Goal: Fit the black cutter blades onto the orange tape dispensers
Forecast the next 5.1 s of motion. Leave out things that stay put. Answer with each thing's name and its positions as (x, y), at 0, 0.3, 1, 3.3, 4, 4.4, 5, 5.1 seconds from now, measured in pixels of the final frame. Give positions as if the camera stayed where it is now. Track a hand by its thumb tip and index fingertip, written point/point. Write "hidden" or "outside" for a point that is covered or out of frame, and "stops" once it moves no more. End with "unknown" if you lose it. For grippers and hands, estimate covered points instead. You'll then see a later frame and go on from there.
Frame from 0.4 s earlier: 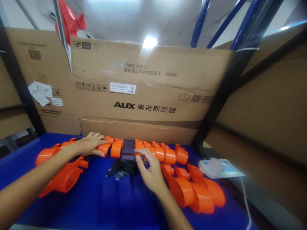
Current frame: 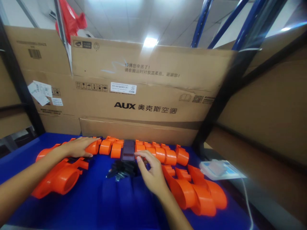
orange tape dispenser: (93, 147) (93, 145) (126, 163) (115, 172) (127, 192) (125, 194) (124, 188) (128, 190)
black cutter blade: hidden hidden (132, 138) (121, 142) (128, 155) (128, 157) (123, 153) (125, 155)
small dark plastic piece: hidden hidden hidden (146, 170) (138, 164) hidden hidden hidden
left hand: (94, 153)/(101, 137) (92, 150)/(101, 137) (124, 174)/(139, 149) (119, 145)/(121, 145) (132, 159)/(135, 155) (131, 157)/(134, 156) (129, 153)/(130, 154) (131, 155)/(132, 155)
right hand: (139, 157)/(134, 154) (139, 157)/(134, 154) (143, 151)/(140, 144) (144, 169)/(142, 171) (138, 163)/(136, 152) (136, 165)/(133, 155) (135, 164)/(131, 150) (136, 164)/(131, 151)

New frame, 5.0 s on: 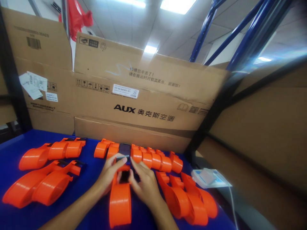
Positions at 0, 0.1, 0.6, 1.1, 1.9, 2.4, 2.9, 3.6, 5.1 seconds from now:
orange tape dispenser: (120, 196) (124, 198) (123, 199) (121, 201) (123, 203) (125, 203) (116, 197) (118, 197) hidden
black cutter blade: (122, 158) (123, 160) (124, 161) (124, 162) (125, 164) (125, 164) (121, 157) (120, 157) hidden
small dark plastic piece: hidden hidden hidden hidden (136, 173) (138, 174) (152, 159) (146, 169) hidden
left hand: (127, 158)/(128, 160) (129, 161)/(129, 160) (131, 163)/(130, 164) (130, 162)/(129, 162) (130, 165)/(131, 167) (129, 164)/(131, 166) (123, 158)/(126, 158) (124, 157)/(125, 158) unknown
right hand: (132, 170)/(129, 156) (134, 170)/(129, 156) (135, 172)/(130, 160) (135, 171)/(131, 161) (135, 172)/(131, 168) (135, 171)/(131, 167) (153, 158)/(151, 165) (148, 170)/(142, 167) (135, 165)/(134, 161)

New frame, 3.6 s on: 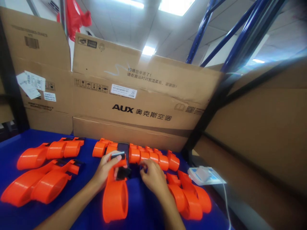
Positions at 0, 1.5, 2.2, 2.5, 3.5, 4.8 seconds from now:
orange tape dispenser: (116, 194) hidden hidden (101, 178) (118, 197) (107, 175)
black cutter blade: (118, 155) hidden hidden (115, 145) (129, 158) hidden
right hand: (145, 168)/(140, 165) (132, 164)/(132, 159) (130, 170)/(128, 168) (132, 166)/(129, 165) (135, 160)/(133, 158) (128, 172)/(126, 164)

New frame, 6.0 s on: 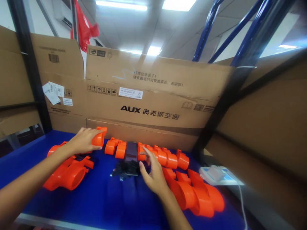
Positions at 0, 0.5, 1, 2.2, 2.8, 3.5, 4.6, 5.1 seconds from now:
orange tape dispenser: (99, 138) (100, 148) stops
orange tape dispenser: (90, 145) (91, 145) (90, 144) (142, 173) (134, 177) (134, 180) hidden (125, 174)
black cutter blade: hidden hidden hidden (143, 146) (137, 150) (137, 151) hidden (131, 146)
left hand: (101, 145)/(105, 131) (95, 151)/(101, 136) (89, 147)/(99, 135) (137, 155)/(135, 139) (136, 154)/(137, 149) (137, 155)/(137, 155) unknown
right hand: (142, 162)/(145, 146) (146, 160)/(148, 146) (146, 159)/(148, 147) (144, 155)/(142, 152) (141, 158)/(138, 158) (144, 160)/(145, 171) (150, 174)/(149, 174) (147, 169)/(143, 169)

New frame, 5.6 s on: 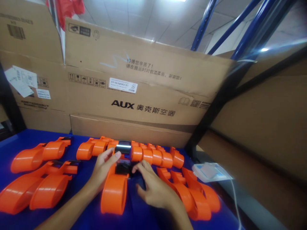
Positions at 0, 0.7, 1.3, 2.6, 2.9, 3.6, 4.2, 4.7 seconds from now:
orange tape dispenser: (114, 188) (127, 197) (122, 200) (124, 199) (123, 200) (123, 200) (114, 196) (116, 198)
black cutter blade: (123, 149) (131, 159) (127, 162) (125, 160) (124, 161) (126, 162) (120, 155) (122, 157)
small dark plastic piece: hidden (138, 167) hidden hidden hidden (137, 171) (153, 160) (147, 158)
left hand: (121, 151)/(122, 153) (131, 163)/(130, 162) (132, 162)/(131, 164) (132, 162)/(128, 163) (131, 163)/(127, 164) (129, 161)/(130, 165) (122, 153)/(122, 158) (125, 156)/(124, 160)
right hand: (142, 184)/(133, 174) (138, 167)/(138, 153) (135, 171)/(131, 157) (136, 169)/(132, 156) (135, 170)/(131, 157) (136, 171)/(134, 160) (152, 158)/(148, 159) (151, 163)/(147, 161)

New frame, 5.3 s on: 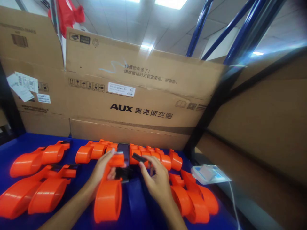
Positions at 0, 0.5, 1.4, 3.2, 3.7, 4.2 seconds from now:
orange tape dispenser: (108, 194) (103, 189) (114, 205) (97, 177) (102, 179) (119, 172)
black cutter blade: (118, 153) (113, 149) (130, 165) hidden hidden hidden
small dark plastic piece: (139, 158) (135, 166) hidden hidden hidden hidden
left hand: (115, 148)/(121, 163) (109, 143)/(118, 160) (126, 161)/(128, 166) (105, 145)/(107, 153) (110, 148)/(108, 155) (110, 154)/(115, 144)
right hand: (142, 164)/(140, 156) (136, 168)/(136, 163) (132, 167)/(130, 166) (124, 183)/(121, 180) (129, 178)/(125, 179) (123, 190)/(129, 156)

